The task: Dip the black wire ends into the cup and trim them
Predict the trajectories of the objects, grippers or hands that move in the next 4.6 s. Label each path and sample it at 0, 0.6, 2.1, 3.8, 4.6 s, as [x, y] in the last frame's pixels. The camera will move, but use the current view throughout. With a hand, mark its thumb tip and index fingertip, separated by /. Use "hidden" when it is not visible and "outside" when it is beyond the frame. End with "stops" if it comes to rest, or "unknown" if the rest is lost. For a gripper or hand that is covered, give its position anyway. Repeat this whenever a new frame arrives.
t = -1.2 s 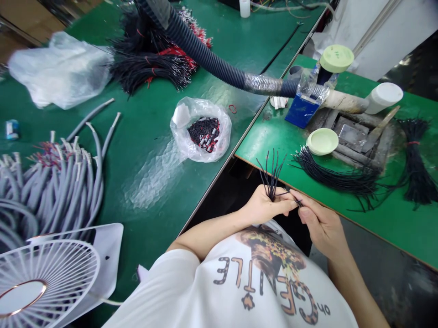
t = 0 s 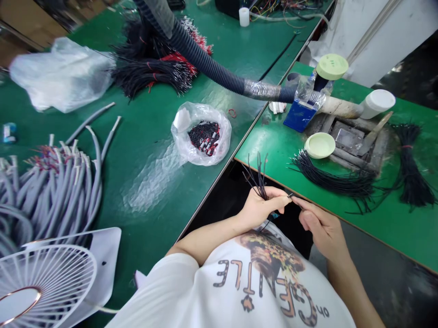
small bunch of black wires: [263, 191] [269, 194] [246, 190] [273, 192] [274, 202]
dark thread snips: [296, 200] [316, 217] [368, 193] hidden [329, 181]
left hand: [293, 200]/[289, 205] [298, 205]/[293, 208] [266, 196]/[265, 200] [297, 206]/[293, 209] [298, 214]/[298, 226]
right hand: [304, 214]/[293, 199] [299, 209]/[295, 207] [336, 190]/[339, 201] unknown

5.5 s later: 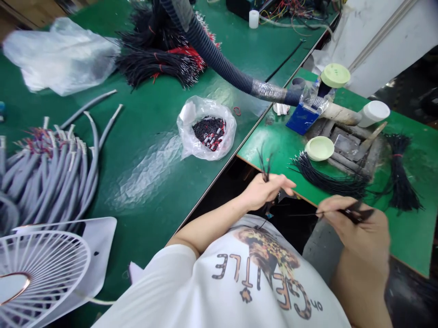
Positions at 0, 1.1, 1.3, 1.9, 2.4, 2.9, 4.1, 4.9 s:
small bunch of black wires: [266, 177] [278, 190] [278, 190] [278, 191] [278, 192] [274, 187] [274, 192] [274, 195]
dark thread snips: [357, 214] [328, 199] [328, 198] [328, 198] [326, 198] [327, 212] [300, 203] [298, 203]
left hand: [285, 174]/[293, 186] [308, 204]/[303, 212] [308, 206]/[304, 210] [308, 208]/[304, 212] [309, 208]/[304, 212] [299, 200]/[300, 200] [302, 205]/[296, 206] [298, 204]/[293, 212]
right hand: [320, 207]/[320, 210] [306, 199]/[306, 201] [307, 198]/[306, 201] [307, 198]/[305, 200] [305, 198]/[305, 201] [307, 207]/[307, 208] [301, 211]/[297, 193] [299, 210]/[293, 192]

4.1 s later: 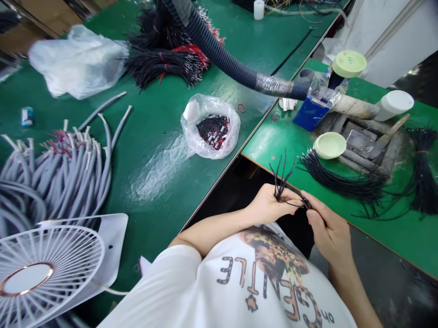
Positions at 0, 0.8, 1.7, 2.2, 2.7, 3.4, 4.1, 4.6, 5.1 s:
small bunch of black wires: [279, 192] [278, 196] [276, 194] [272, 193] [274, 199] [275, 208] [252, 189] [253, 187] [240, 177]
dark thread snips: [307, 204] [305, 204] [306, 205] [330, 216] [307, 224] [317, 225] [323, 163] [324, 146] [303, 149]
left hand: [310, 207]/[302, 208] [304, 207]/[299, 215] [302, 206]/[293, 218] [297, 206]/[288, 210] [301, 216]/[289, 217] [294, 228]/[288, 232] [275, 199]/[274, 204] [273, 197]/[273, 201] [264, 181]/[269, 184]
right hand: [308, 213]/[304, 194] [306, 212]/[299, 193] [304, 212]/[295, 195] [311, 223]/[308, 198] [307, 223]/[300, 214] [299, 232]/[304, 243] [311, 159]/[309, 159] [299, 146]/[303, 150] [284, 151]/[287, 151]

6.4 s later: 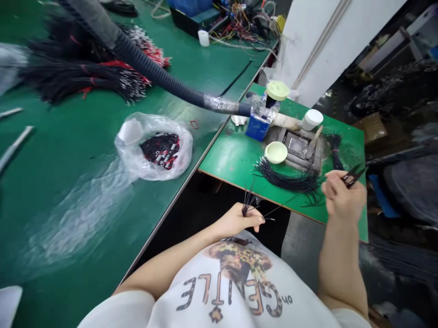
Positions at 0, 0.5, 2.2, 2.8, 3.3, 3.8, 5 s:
small bunch of black wires: [245, 209] [232, 206] [219, 196] [232, 198] stops
dark thread snips: [353, 177] hidden [304, 207] [278, 201] [273, 200] [274, 196] [272, 195]
left hand: [265, 219]/[261, 224] [253, 216]/[252, 220] [242, 199]/[248, 196] [254, 203]/[257, 202] [254, 210]/[256, 212] [251, 204]/[252, 215] [252, 201]/[251, 211]

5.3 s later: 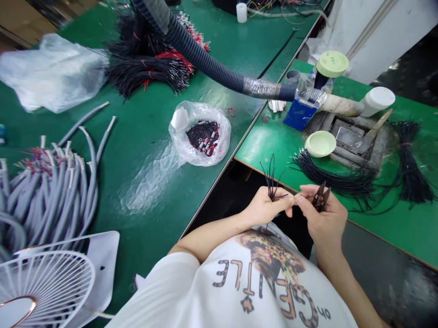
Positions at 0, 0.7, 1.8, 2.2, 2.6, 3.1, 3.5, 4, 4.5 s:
small bunch of black wires: [272, 192] [268, 192] [271, 196] [270, 196] [266, 191] [271, 194] [274, 200] [258, 191] [261, 199]
dark thread snips: [320, 198] [308, 199] [297, 204] [297, 204] [297, 200] [314, 214] [320, 215] [369, 213] [303, 209]
left hand: [297, 200]/[293, 210] [294, 198]/[293, 203] [298, 206]/[294, 212] [296, 205]/[292, 213] [291, 198]/[293, 203] [295, 202]/[291, 211] [296, 217]/[293, 221] [278, 199]/[276, 205] [282, 215]/[280, 219]
right hand: [298, 196]/[301, 190] [311, 202]/[301, 188] [300, 211]/[291, 194] [299, 211]/[292, 195] [302, 214]/[294, 199] [299, 208]/[292, 202] [299, 218]/[302, 231] [331, 217]/[339, 231] [282, 213]/[291, 227]

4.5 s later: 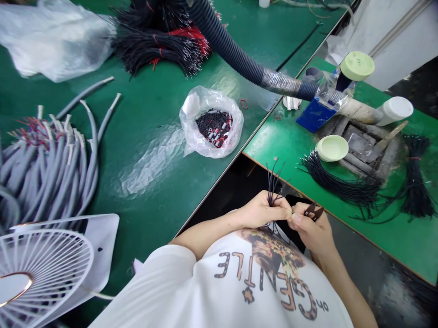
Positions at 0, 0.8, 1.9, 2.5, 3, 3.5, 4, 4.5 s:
small bunch of black wires: [271, 198] [244, 192] [285, 208] [285, 193] [286, 201] [273, 183] [290, 194] [283, 192]
dark thread snips: [313, 213] [276, 131] outside [328, 209] [336, 192] [384, 215] [346, 210] [337, 205]
left hand: [293, 216]/[289, 220] [265, 198]/[265, 201] [303, 226]/[296, 231] [312, 207]/[307, 211] [310, 216]/[309, 226] [287, 183]/[300, 201] [314, 209]/[312, 220] [314, 209]/[307, 216]
right hand: [291, 215]/[298, 229] [254, 139]/[257, 143] outside [313, 210]/[310, 205] [312, 195]/[309, 190] [342, 211]/[345, 214] [317, 211]/[314, 210] [311, 204]/[316, 192]

